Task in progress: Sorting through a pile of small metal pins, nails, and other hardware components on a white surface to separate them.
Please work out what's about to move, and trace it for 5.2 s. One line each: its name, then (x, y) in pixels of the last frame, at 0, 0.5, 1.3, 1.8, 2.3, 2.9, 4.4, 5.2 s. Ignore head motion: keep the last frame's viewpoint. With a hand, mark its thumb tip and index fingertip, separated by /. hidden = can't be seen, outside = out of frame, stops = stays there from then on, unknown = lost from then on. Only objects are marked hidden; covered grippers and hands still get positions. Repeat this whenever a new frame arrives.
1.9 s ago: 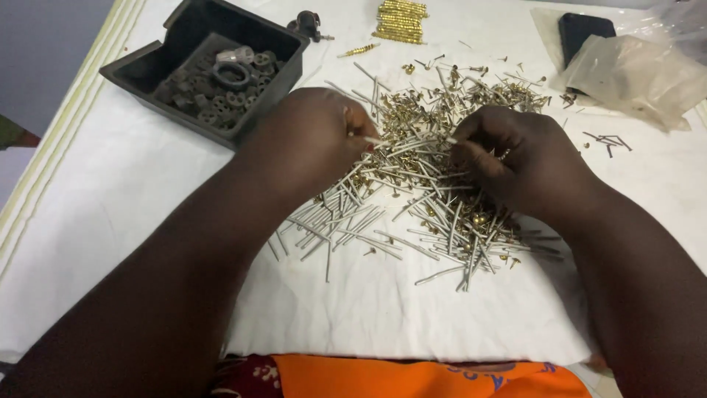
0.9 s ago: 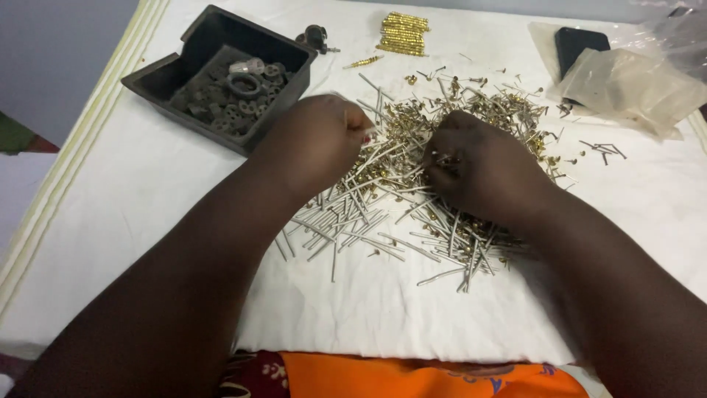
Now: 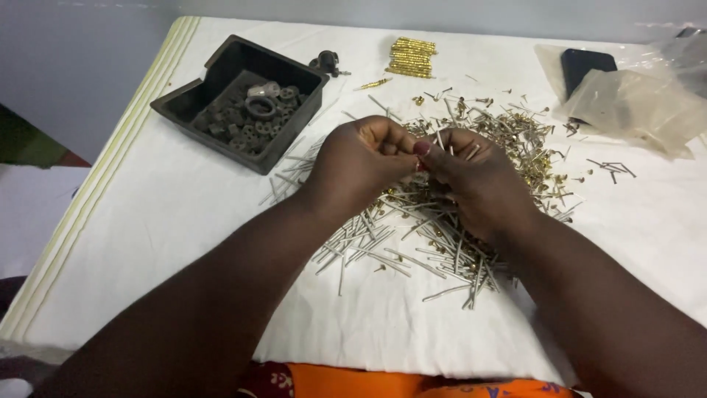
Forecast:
bundle of silver pins: (451, 153) (462, 148) (432, 175) (468, 134) (482, 143) (472, 156) (450, 168) (458, 154)
left hand: (421, 164)/(416, 150) (384, 177)/(378, 183) (387, 168)/(385, 172) (377, 123)/(397, 100) (370, 114)/(375, 118) (464, 141)/(448, 136) (395, 149)/(395, 139) (409, 136)/(420, 131)
right hand: (414, 147)/(420, 156) (444, 143)/(442, 153) (414, 182)/(422, 175) (469, 148)/(459, 140) (468, 134)/(460, 129) (461, 120)/(463, 144) (427, 145)/(437, 148) (444, 132)/(460, 135)

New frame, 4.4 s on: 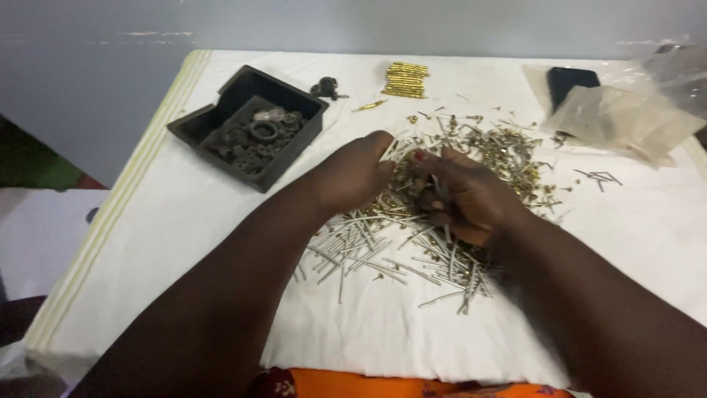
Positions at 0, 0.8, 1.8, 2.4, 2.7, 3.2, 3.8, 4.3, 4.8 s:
bundle of silver pins: (440, 182) (447, 169) (449, 175) (446, 178) (452, 175) (460, 169) (453, 167) (488, 161) (468, 156)
left hand: (388, 166)/(389, 156) (401, 154)/(412, 148) (406, 142)/(406, 138) (426, 143)/(428, 135) (418, 137)/(423, 126) (410, 133)/(422, 128) (440, 155)/(432, 149) (458, 199)/(457, 193) (445, 173)/(448, 168)
right hand: (418, 161)/(427, 164) (433, 149)/(448, 151) (448, 151)/(444, 156) (438, 149)/(431, 153) (445, 145)/(438, 151) (458, 123)/(456, 142) (465, 120)/(430, 147) (525, 92)/(503, 137) (453, 123)/(441, 150)

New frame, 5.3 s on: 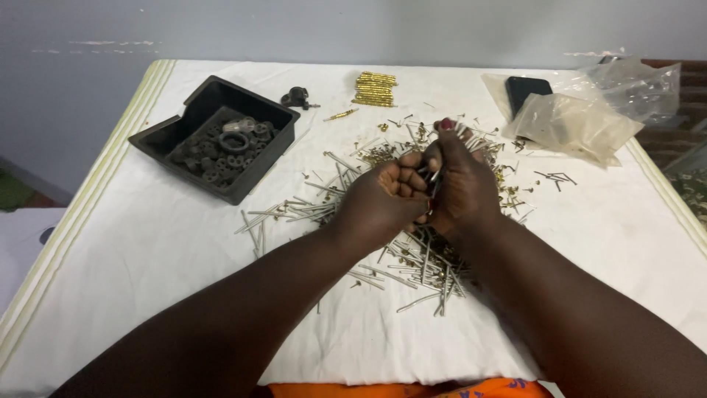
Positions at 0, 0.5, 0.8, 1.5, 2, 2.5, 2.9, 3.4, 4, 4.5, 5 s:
bundle of silver pins: (444, 160) (451, 172) (436, 192) (422, 174) (433, 161) (438, 157) (428, 168) (455, 163) (454, 171) (442, 163) (443, 160)
left hand: (429, 203)/(423, 187) (329, 192)/(325, 182) (327, 242)/(324, 213) (354, 173)/(360, 172) (386, 167)/(388, 160) (384, 153)/(388, 151) (383, 160)/(380, 142) (405, 220)/(365, 207) (381, 211)/(375, 213) (376, 167)/(377, 172) (386, 180)/(388, 181)
right hand: (442, 126)/(436, 173) (449, 121)/(439, 155) (417, 151)/(407, 164) (388, 181)/(390, 181) (388, 162)/(408, 170) (423, 140)/(419, 147) (405, 147)/(405, 153) (459, 118)/(441, 147) (453, 126)/(447, 156) (430, 152)/(428, 148) (422, 137)/(425, 154)

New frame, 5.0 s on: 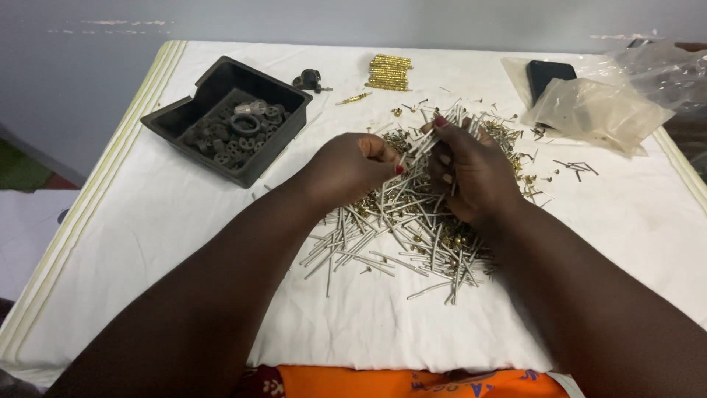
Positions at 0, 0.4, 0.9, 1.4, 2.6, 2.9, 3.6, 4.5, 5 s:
bundle of silver pins: (457, 146) (440, 163) (451, 158) (458, 156) (489, 128) (462, 139) (445, 151) (442, 166) (437, 155)
left hand: (396, 166)/(398, 168) (400, 141)/(399, 131) (370, 197)/(391, 186) (393, 176)/(393, 171) (412, 147)/(449, 183) (412, 153)/(441, 162) (397, 138)/(428, 147) (447, 204)/(442, 195) (426, 186)/(428, 187)
right hand: (436, 122)/(438, 140) (428, 145)/(429, 145) (443, 132)/(438, 149) (441, 146)/(433, 141) (501, 75)/(486, 120) (463, 90)/(453, 133) (439, 117)/(436, 132) (453, 99)/(435, 150) (470, 105)/(434, 126)

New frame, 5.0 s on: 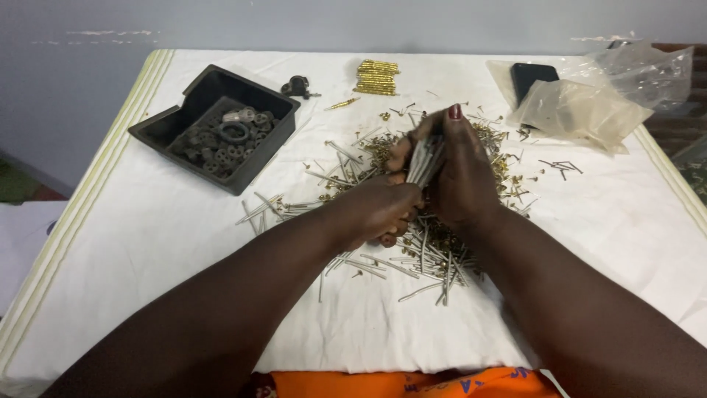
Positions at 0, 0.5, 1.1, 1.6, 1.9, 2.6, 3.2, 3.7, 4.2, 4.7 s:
bundle of silver pins: (425, 163) (406, 154) (414, 146) (457, 110) (474, 80) (465, 85) stops
bundle of silver pins: hidden hidden hidden hidden hidden hidden hidden (415, 147) (410, 191) (429, 146)
left hand: (416, 193)/(418, 193) (417, 180)/(415, 206) (397, 130)/(426, 136) (406, 174)/(408, 163) (394, 169)/(391, 161) (347, 158)/(352, 152) (340, 180)/(342, 182) (337, 169)/(334, 171) (342, 178)/(344, 180) (323, 161)/(341, 151)
right hand: (455, 113)/(422, 134) (389, 147)/(387, 157) (399, 147)/(403, 146) (444, 118)/(451, 121) (468, 82)/(476, 79) (469, 53)/(472, 61) (396, 208)/(403, 196) (420, 158)/(419, 150) (393, 212)/(400, 197) (428, 149)/(424, 147)

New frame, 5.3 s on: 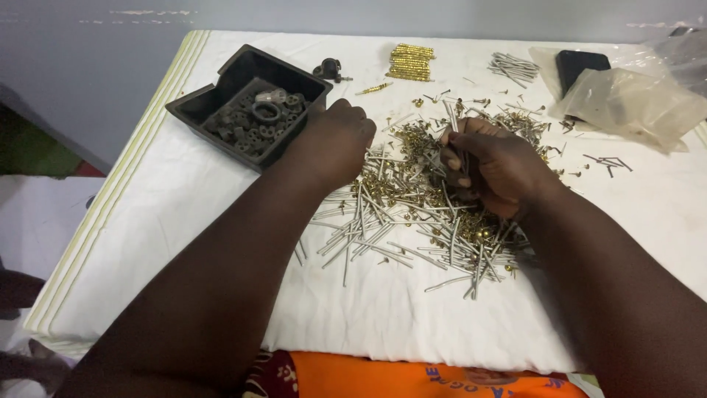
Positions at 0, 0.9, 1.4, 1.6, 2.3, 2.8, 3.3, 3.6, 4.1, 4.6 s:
bundle of silver pins: (458, 144) (483, 134) (495, 132) (505, 126) (498, 128) (478, 121) (477, 129) (478, 129) (491, 137) (480, 131)
left hand: (362, 138)/(369, 140) (433, 170)/(435, 171) (402, 183)/(431, 179) (458, 227)/(466, 226) (430, 225)/(439, 228) (420, 150)/(426, 153) (419, 145)/(428, 142) (424, 150)/(427, 142) (415, 146)/(426, 132) (420, 136)/(427, 113)
right hand: (447, 138)/(447, 139) (493, 105)/(477, 123) (494, 98)/(490, 135) (499, 98)/(500, 122) (496, 92)/(490, 128) (451, 117)/(445, 123) (436, 125)/(436, 132) (436, 127)/(439, 133) (480, 109)/(479, 123) (427, 131)/(434, 139)

